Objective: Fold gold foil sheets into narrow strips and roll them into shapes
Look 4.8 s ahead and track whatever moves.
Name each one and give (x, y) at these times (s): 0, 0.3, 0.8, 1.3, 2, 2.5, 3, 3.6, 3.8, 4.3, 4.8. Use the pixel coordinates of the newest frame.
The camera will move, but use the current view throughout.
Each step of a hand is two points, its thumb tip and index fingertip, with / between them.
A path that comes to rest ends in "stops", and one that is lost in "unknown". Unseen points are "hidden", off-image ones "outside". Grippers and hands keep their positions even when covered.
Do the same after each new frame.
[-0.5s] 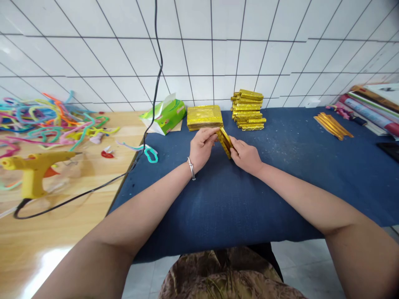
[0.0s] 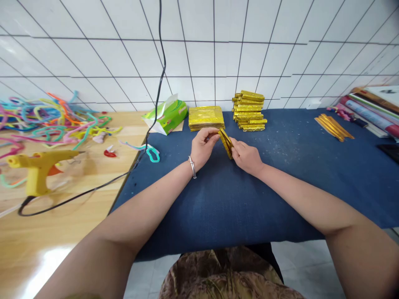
left hand: (218, 137)/(218, 132) (219, 136)/(219, 132) (220, 136)/(219, 131) (219, 136)/(216, 133) (219, 141)/(221, 134) (221, 142)/(222, 138) (220, 142)/(214, 138) (222, 145)/(223, 138) (220, 142)/(220, 138) (216, 137)/(215, 134) (225, 148)/(221, 143)
right hand: (234, 149)/(230, 138) (234, 149)/(229, 138) (233, 149)/(228, 139) (233, 150)/(227, 141) (234, 151)/(227, 143) (234, 150)/(228, 143) (235, 149)/(228, 142) (234, 150)/(228, 144) (235, 147)/(231, 137) (238, 141)/(241, 137) (238, 142)/(238, 138)

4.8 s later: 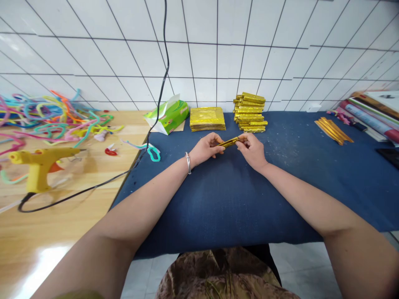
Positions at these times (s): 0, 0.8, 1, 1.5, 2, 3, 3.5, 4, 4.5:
right hand: (239, 143)/(239, 139) (236, 144)/(237, 139) (235, 144)/(237, 141) (236, 143)/(236, 141) (237, 143)/(235, 142) (235, 144)/(235, 147) (237, 142)/(237, 145) (235, 146)/(235, 135) (234, 147)/(232, 139)

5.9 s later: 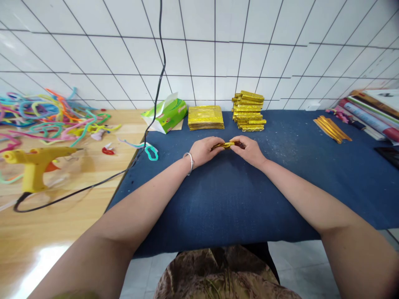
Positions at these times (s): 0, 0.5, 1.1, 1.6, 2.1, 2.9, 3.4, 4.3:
right hand: (233, 147)/(231, 143) (228, 153)/(225, 148) (227, 150)/(224, 148) (228, 151)/(226, 150) (228, 151)/(227, 150) stops

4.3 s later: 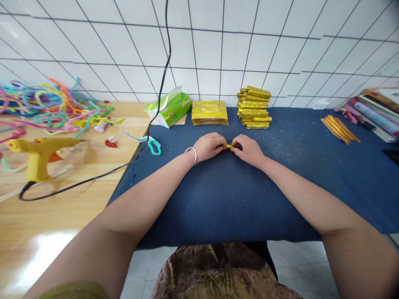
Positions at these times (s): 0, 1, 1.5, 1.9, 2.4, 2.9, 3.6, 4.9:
folded gold foil strip: (228, 147) (222, 143) (221, 143) (218, 146) stops
left hand: (225, 147)/(225, 148) (215, 144)/(215, 140) (216, 144)/(215, 141) (212, 140)/(212, 139) (210, 149)/(213, 144) (210, 149)/(212, 143) (219, 151)/(222, 145) (212, 146)/(213, 142)
right hand: (234, 149)/(234, 147) (231, 146)/(228, 140) (231, 143)/(227, 142) (232, 144)/(229, 145) (231, 150)/(227, 144) (231, 150)/(228, 143) (231, 152)/(227, 143) (232, 150)/(229, 146)

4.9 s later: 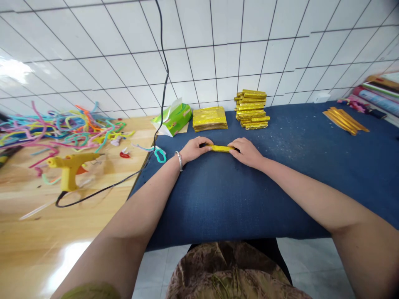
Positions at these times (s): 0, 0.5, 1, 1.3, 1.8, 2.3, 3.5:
folded gold foil strip: (220, 149) (221, 150) (223, 146) (227, 149) (221, 147) (228, 144) (252, 120)
left hand: (211, 149)/(213, 145) (213, 153)/(213, 148) (220, 150)/(220, 139) (228, 156)/(229, 145) (215, 151)/(218, 144) (216, 150)/(218, 145) (217, 145)/(217, 144)
right hand: (231, 151)/(228, 148) (232, 154)/(228, 150) (234, 152)/(227, 146) (235, 153)/(227, 148) (233, 152)/(228, 144) (241, 145)/(236, 142) (270, 123)/(263, 115)

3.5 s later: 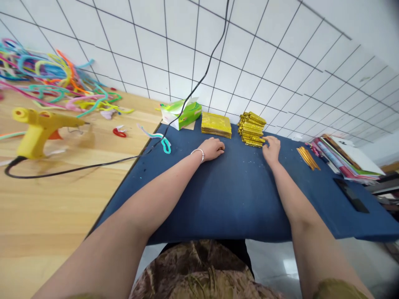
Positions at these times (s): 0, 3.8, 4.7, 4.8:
gold foil sheet with tan back: (216, 123) (216, 123) (219, 114) (221, 117)
left hand: (224, 152)/(223, 151) (232, 159)/(232, 155) (206, 114)/(205, 106) (210, 114)/(207, 100)

